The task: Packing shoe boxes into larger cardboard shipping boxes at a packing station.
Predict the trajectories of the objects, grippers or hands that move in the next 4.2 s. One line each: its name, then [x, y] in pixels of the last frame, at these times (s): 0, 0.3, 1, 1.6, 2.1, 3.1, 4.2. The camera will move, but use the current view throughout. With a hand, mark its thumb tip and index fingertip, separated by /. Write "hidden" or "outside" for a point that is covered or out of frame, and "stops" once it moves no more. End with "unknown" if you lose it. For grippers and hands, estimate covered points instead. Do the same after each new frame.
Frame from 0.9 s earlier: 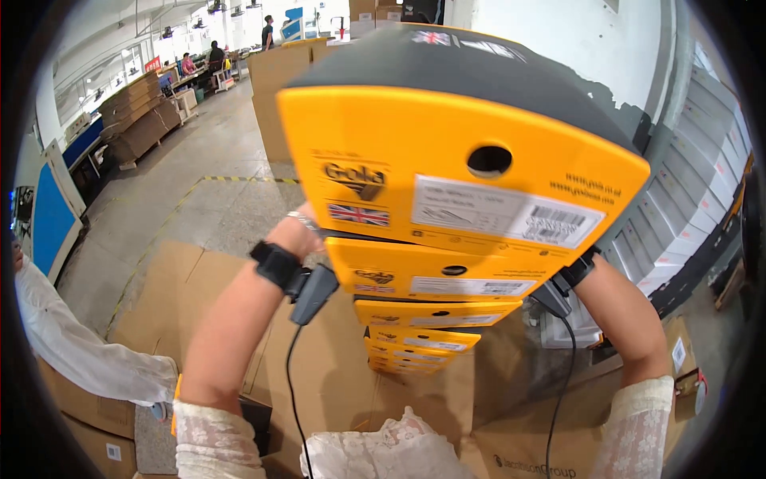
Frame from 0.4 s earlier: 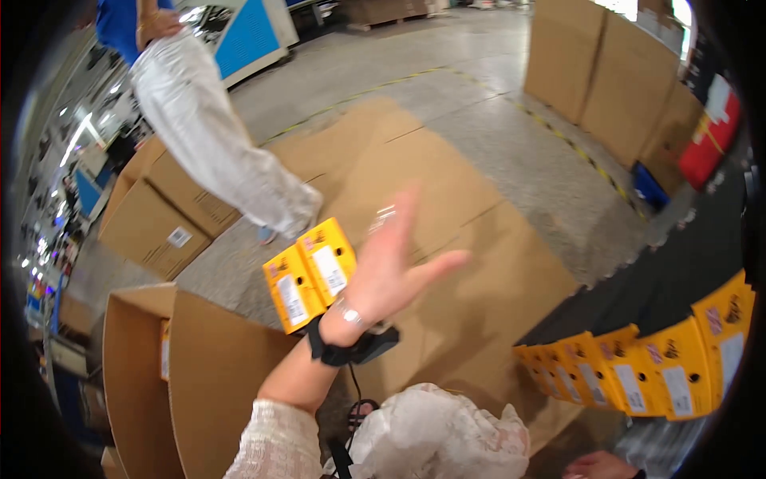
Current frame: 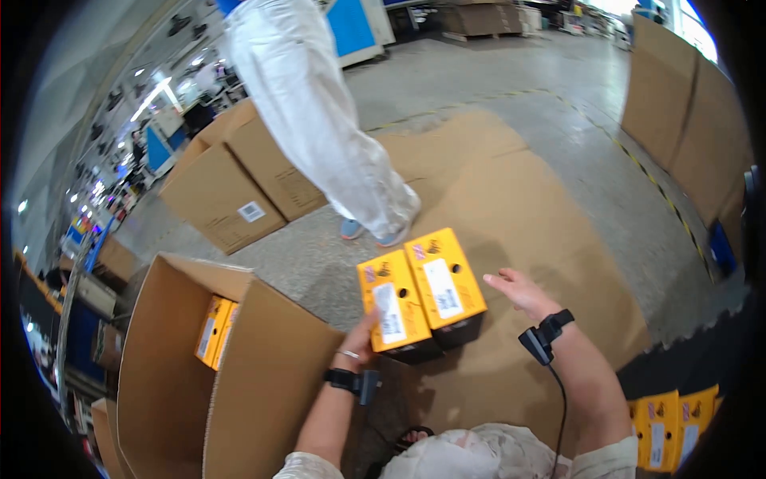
pair of yellow and black shoe boxes: [421, 293] [430, 304] [468, 357] [380, 399] [300, 438] hidden hidden
left hand: [379, 310]/[388, 309] [413, 330]/[415, 324] [446, 358]/[452, 358] [362, 433]/[389, 427] outside unknown
right hand: [489, 278]/[497, 279] [477, 299]/[474, 292] [527, 332]/[520, 330] [499, 320]/[485, 310] [470, 329]/[440, 297] unknown

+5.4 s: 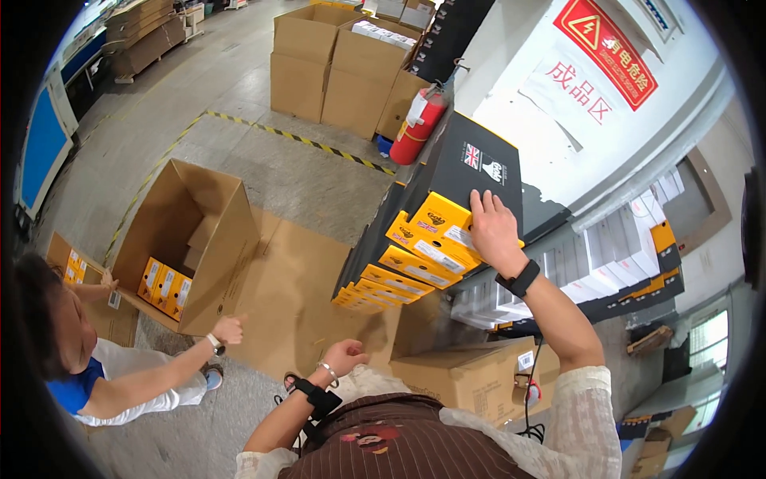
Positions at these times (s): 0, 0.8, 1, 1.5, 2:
left hand: [367, 357]/[360, 347] [364, 326]/[356, 316] [352, 289]/[346, 278] [353, 331]/[347, 323] [291, 397]/[286, 389]
right hand: [478, 220]/[477, 192] [478, 218]/[479, 189] [492, 218]/[491, 197] [470, 322]/[466, 321] [378, 409]/[376, 407]

